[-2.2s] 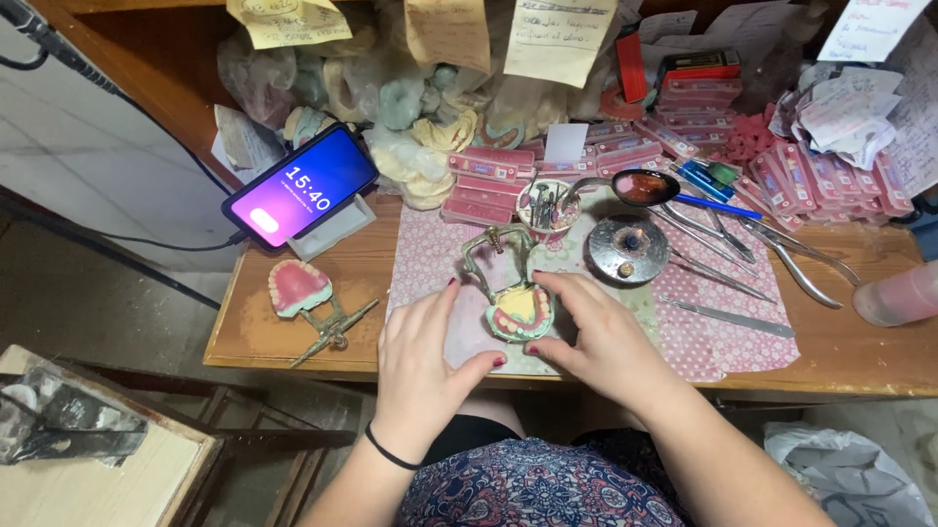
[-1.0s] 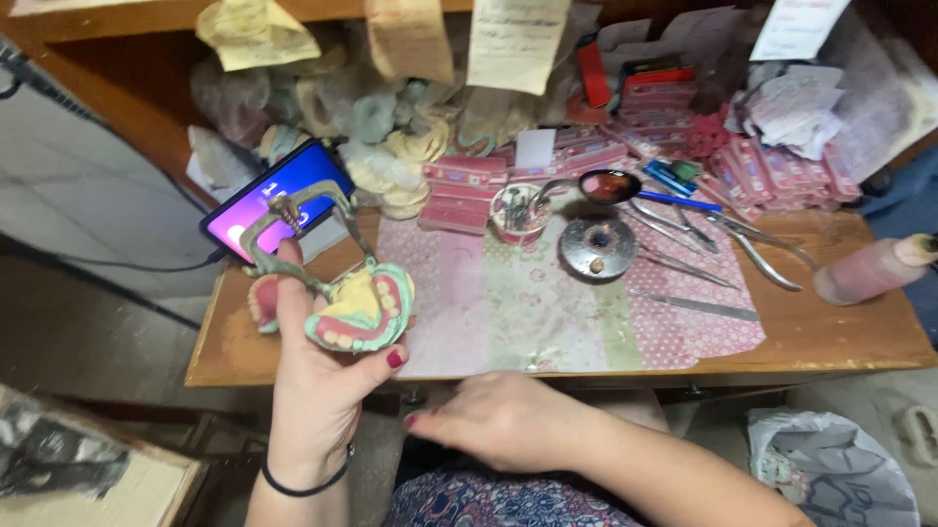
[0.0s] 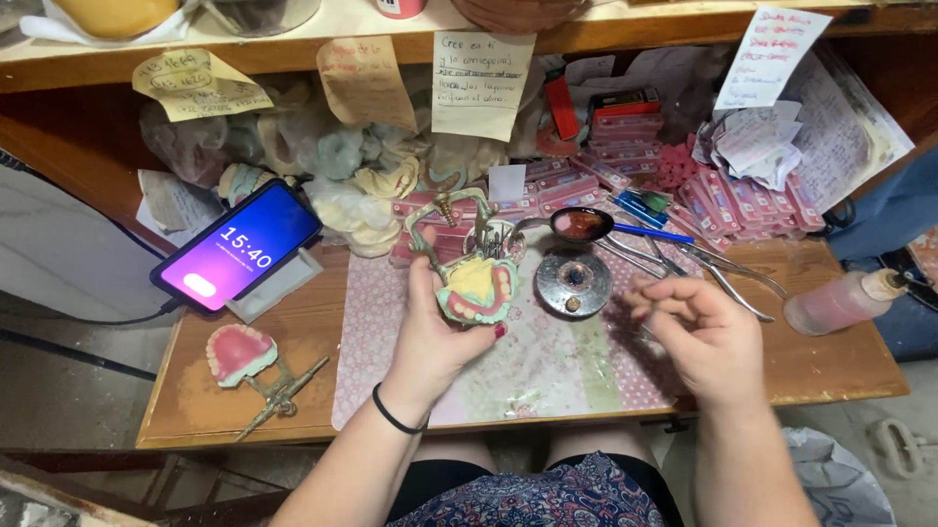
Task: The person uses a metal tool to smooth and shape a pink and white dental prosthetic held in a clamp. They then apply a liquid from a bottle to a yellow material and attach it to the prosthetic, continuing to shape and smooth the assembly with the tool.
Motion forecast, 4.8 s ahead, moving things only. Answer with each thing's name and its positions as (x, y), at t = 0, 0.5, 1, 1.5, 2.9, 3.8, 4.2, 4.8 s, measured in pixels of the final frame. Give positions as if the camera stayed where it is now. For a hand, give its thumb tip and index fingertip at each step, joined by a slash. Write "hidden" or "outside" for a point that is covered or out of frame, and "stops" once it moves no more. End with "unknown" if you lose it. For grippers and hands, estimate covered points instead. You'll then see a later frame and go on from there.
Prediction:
metal articulator clamp with lower denture on a yellow and green cast: (472, 277) (478, 283) (483, 286) (485, 289) (496, 296) stops
slim metal wax spatula: (667, 312) (648, 283) (643, 283) (667, 246) (584, 341) (598, 348) (669, 245) (648, 267)
left hand: (499, 328)/(431, 230) (503, 339)/(444, 255) (503, 343)/(450, 259) (504, 348)/(451, 260) (517, 357)/(472, 264) (509, 355)/(472, 270) (502, 350)/(461, 250) (501, 350)/(476, 271)
right hand: (650, 314)/(647, 294) (655, 284)/(641, 275) (665, 284)/(636, 274) (678, 241)/(665, 236) (612, 343)/(597, 340) (622, 355)/(608, 346) (689, 243)/(676, 238) (672, 262)/(657, 263)

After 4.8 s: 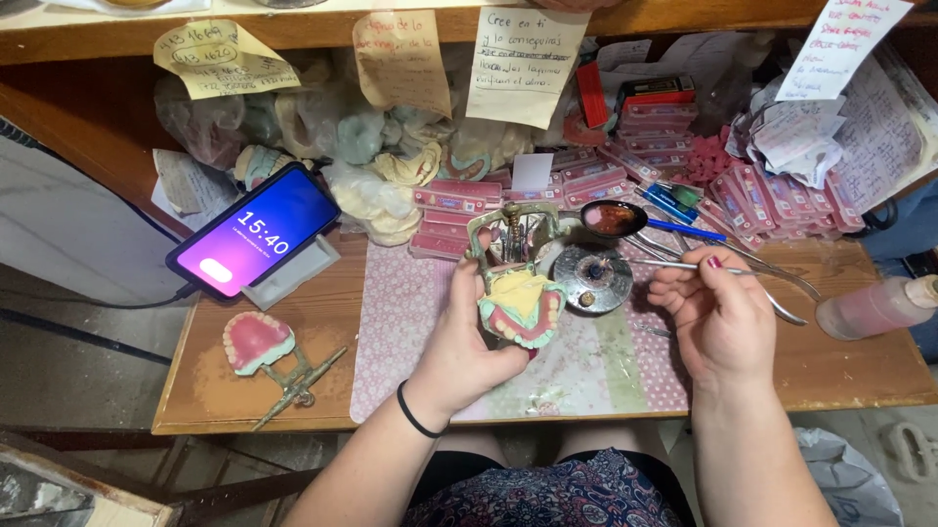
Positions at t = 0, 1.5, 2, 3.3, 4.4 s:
slim metal wax spatula: (682, 265) (633, 330) (641, 330) (621, 333) (696, 242)
left hand: (524, 347)/(499, 263) (521, 357)/(488, 242) (520, 353)/(488, 239) (531, 349)/(496, 256) (535, 347)/(491, 237)
right hand: (704, 260)/(687, 260) (651, 328)/(633, 323) (656, 332)/(644, 327) (644, 332)/(625, 327) (716, 232)/(691, 232)

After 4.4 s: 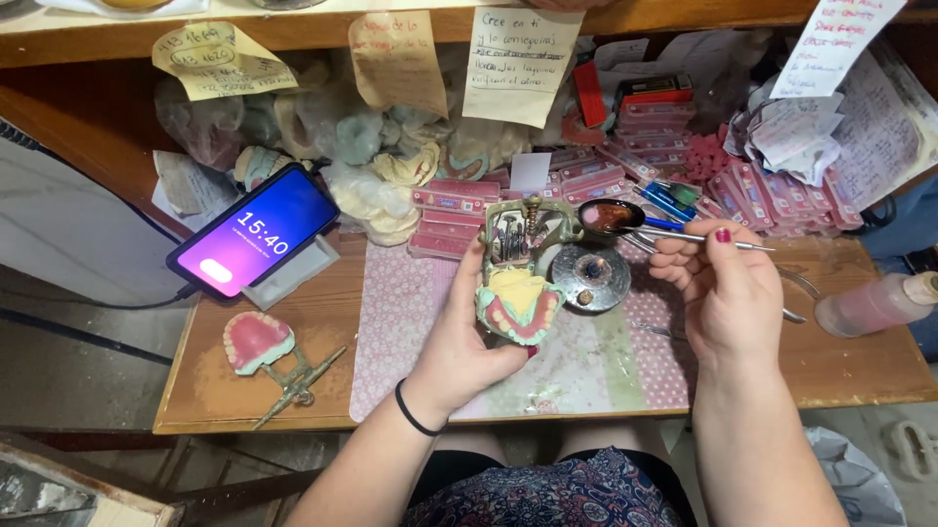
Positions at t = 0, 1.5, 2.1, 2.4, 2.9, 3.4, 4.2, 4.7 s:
slim metal wax spatula: (693, 239) (636, 324) (648, 331) (653, 349) (642, 340) (608, 342) (600, 355) (608, 365)
left hand: (532, 344)/(488, 235) (525, 347)/(495, 234) (527, 348)/(494, 234) (528, 348)/(491, 237) (534, 353)/(488, 243) (538, 353)/(487, 253) stops
right hand: (713, 229)/(688, 229) (654, 320)/(636, 317) (664, 331)/(645, 328) (671, 359)/(649, 348) (670, 337)/(635, 332) (641, 343)/(606, 335) (634, 370)/(596, 349) (637, 382)/(599, 359)

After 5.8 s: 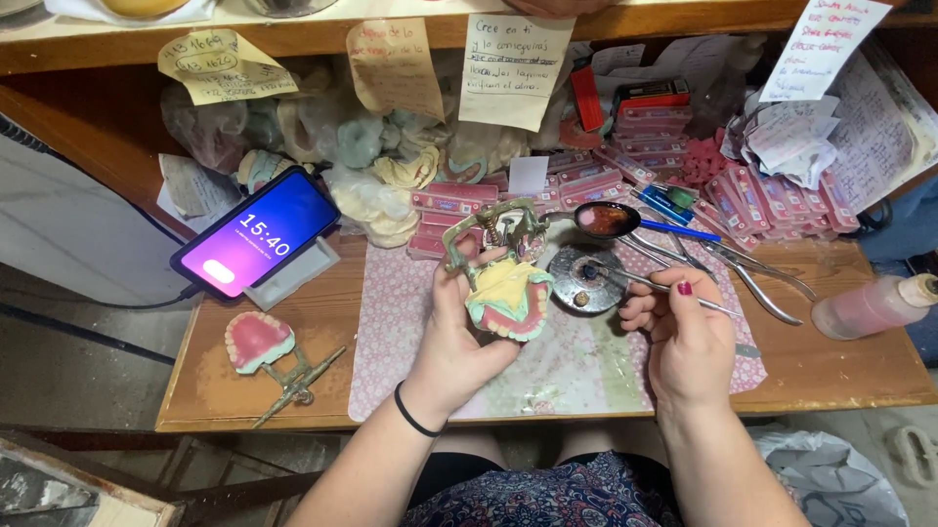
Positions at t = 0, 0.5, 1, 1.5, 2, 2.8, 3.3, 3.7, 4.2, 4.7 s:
slim metal wax spatula: (667, 290) (667, 290) (666, 302) (628, 342) (634, 342) (620, 356) (624, 354) (613, 369) stops
left hand: (511, 341)/(468, 244) (513, 341)/(475, 257) (514, 339)/(475, 261) (517, 340)/(480, 258) (521, 336)/(480, 256) (520, 342)/(484, 262) (523, 342)/(488, 272) (526, 342)/(487, 275) (528, 343)/(499, 261) (524, 340)/(485, 272)
right hand: (684, 282)/(660, 278) (687, 284)/(663, 279) (685, 300)/(660, 290) (640, 356)/(610, 339) (651, 357)/(625, 339) (627, 369)/(599, 346) (628, 365)/(601, 345) (625, 390)/(600, 366) (620, 398)/(595, 367) (619, 398)/(593, 368)

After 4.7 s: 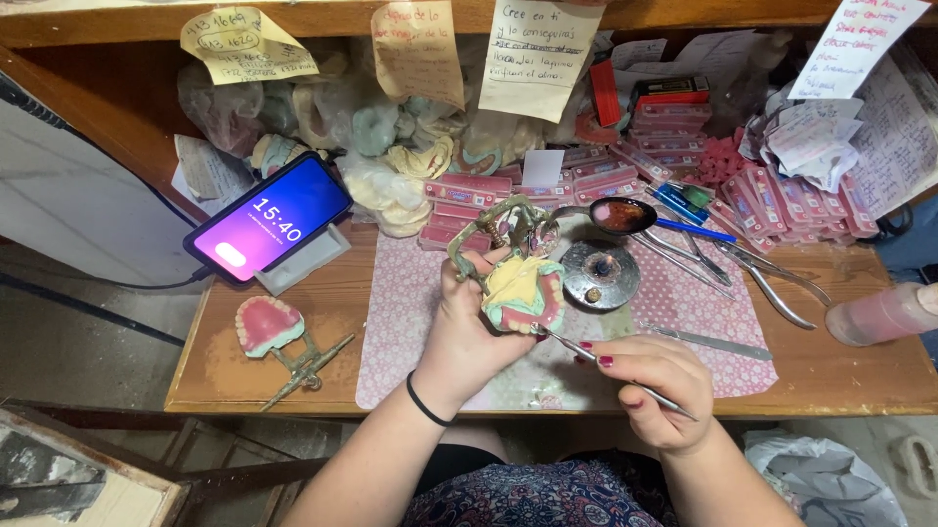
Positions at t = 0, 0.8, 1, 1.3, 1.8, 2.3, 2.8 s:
metal articulator clamp with lower denture on a yellow and green cast: (516, 278) (518, 276) (516, 275) (523, 270) (554, 300) (556, 327) (559, 334)
slim metal wax spatula: (617, 370) (667, 354) (726, 300) (660, 292) (651, 304) (658, 320) (653, 333)
left hand: (533, 336)/(497, 266) (531, 333)/(490, 268) (531, 332)/(489, 262) (535, 331)/(497, 261) (557, 368)/(530, 296) (554, 357)/(451, 284) (569, 368)/(554, 330)
right hand: (630, 397)/(603, 366) (658, 362)/(617, 338) (741, 294)/(703, 277) (630, 332)/(634, 314) (578, 367)/(637, 336) (616, 376)/(657, 341) (606, 359)/(627, 331)

